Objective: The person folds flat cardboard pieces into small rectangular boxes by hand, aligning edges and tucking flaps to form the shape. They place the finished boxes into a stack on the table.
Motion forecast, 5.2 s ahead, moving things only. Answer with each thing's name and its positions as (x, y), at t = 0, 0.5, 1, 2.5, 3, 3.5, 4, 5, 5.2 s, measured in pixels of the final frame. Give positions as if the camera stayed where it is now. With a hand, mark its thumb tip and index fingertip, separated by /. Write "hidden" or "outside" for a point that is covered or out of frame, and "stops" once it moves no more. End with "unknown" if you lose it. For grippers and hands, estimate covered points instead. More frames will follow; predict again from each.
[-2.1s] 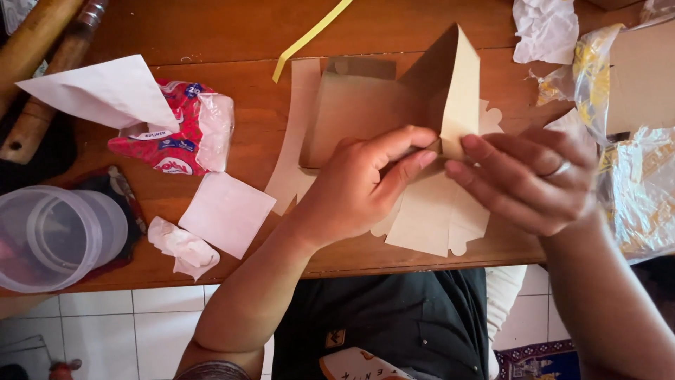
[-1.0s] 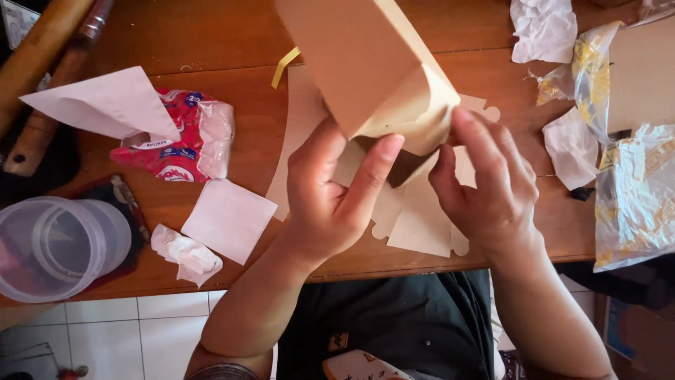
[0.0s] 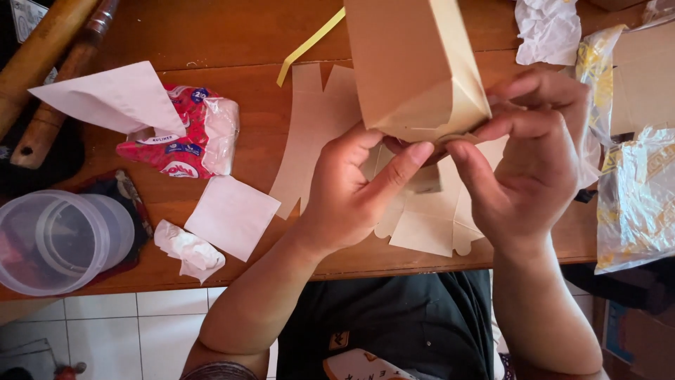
brown cardboard food box: (416, 82) (423, 87) (416, 92) (415, 95) (408, 96) (415, 102) (437, 131) (437, 91) (431, 92)
left hand: (423, 149)/(431, 141) (433, 157)/(433, 155) (445, 180)/(446, 154) (425, 156)/(425, 135) (423, 156)/(423, 131) (425, 169)/(431, 138) (461, 203)/(490, 204) (394, 122)/(383, 119) (372, 126)/(361, 90)
right hand: (453, 134)/(482, 129) (464, 128)/(494, 139) (483, 144)/(495, 135) (468, 144)/(476, 148) (442, 148)/(456, 153) (469, 137)/(458, 156) (649, 58)/outside (489, 138)/(509, 92) (551, 73)/(528, 62)

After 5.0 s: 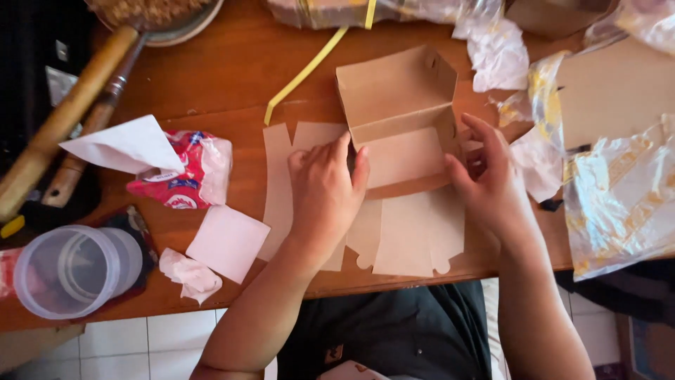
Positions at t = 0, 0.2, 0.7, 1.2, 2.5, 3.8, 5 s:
brown cardboard food box: (399, 121) (396, 123) (404, 178) (389, 181) (393, 174) (387, 180) (389, 181)
left hand: (363, 150)/(354, 148) (348, 154)/(336, 124) (367, 166)/(346, 136) (341, 142)/(343, 110) (335, 155)/(356, 117) (363, 133)/(369, 97) (360, 136)/(368, 102)
right hand: (451, 159)/(464, 118) (493, 101)/(476, 92) (445, 153)/(454, 122) (447, 140)/(441, 115) (428, 146)/(418, 117) (410, 139)/(401, 107) (410, 130)/(403, 100)

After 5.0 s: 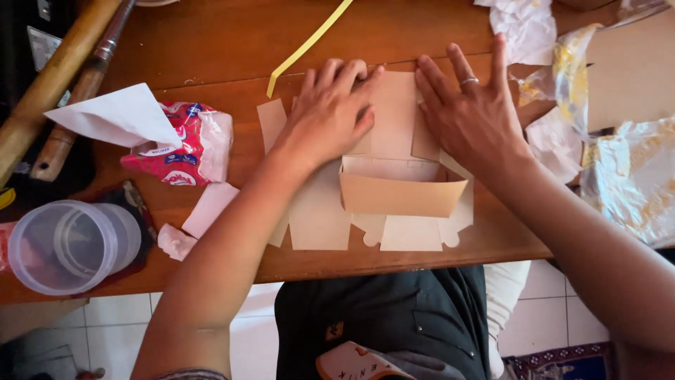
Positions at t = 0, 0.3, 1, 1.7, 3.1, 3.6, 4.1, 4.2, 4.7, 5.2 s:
brown cardboard food box: (399, 158) (398, 153) (410, 151) (431, 92) outside outside outside outside outside outside
left hand: (370, 109)/(380, 71) (370, 110)/(368, 72) (378, 147)/(382, 102) (378, 76)/(368, 69) outside outside outside outside outside outside
right hand: (423, 104)/(417, 70) (419, 107)/(426, 59) (469, 125)/(471, 118) (486, 75)/(493, 83) outside outside outside outside outside outside

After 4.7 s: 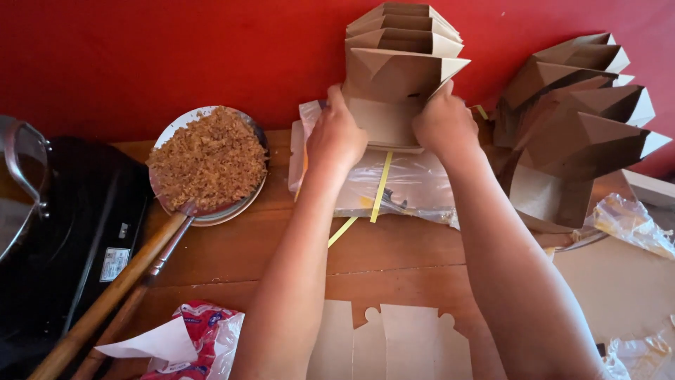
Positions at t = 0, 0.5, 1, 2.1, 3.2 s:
brown cardboard food box: (392, 99) (396, 102) (413, 122) (395, 104) (403, 100)
left hand: (355, 131)/(340, 94) (368, 97)/(347, 87) (377, 105)/(370, 60) (348, 84)/(331, 43) (360, 109)/(352, 91)
right hand: (431, 113)/(445, 96) (413, 100)/(435, 97) (429, 128)/(440, 97) (442, 83)/(457, 96) (434, 82)/(434, 78)

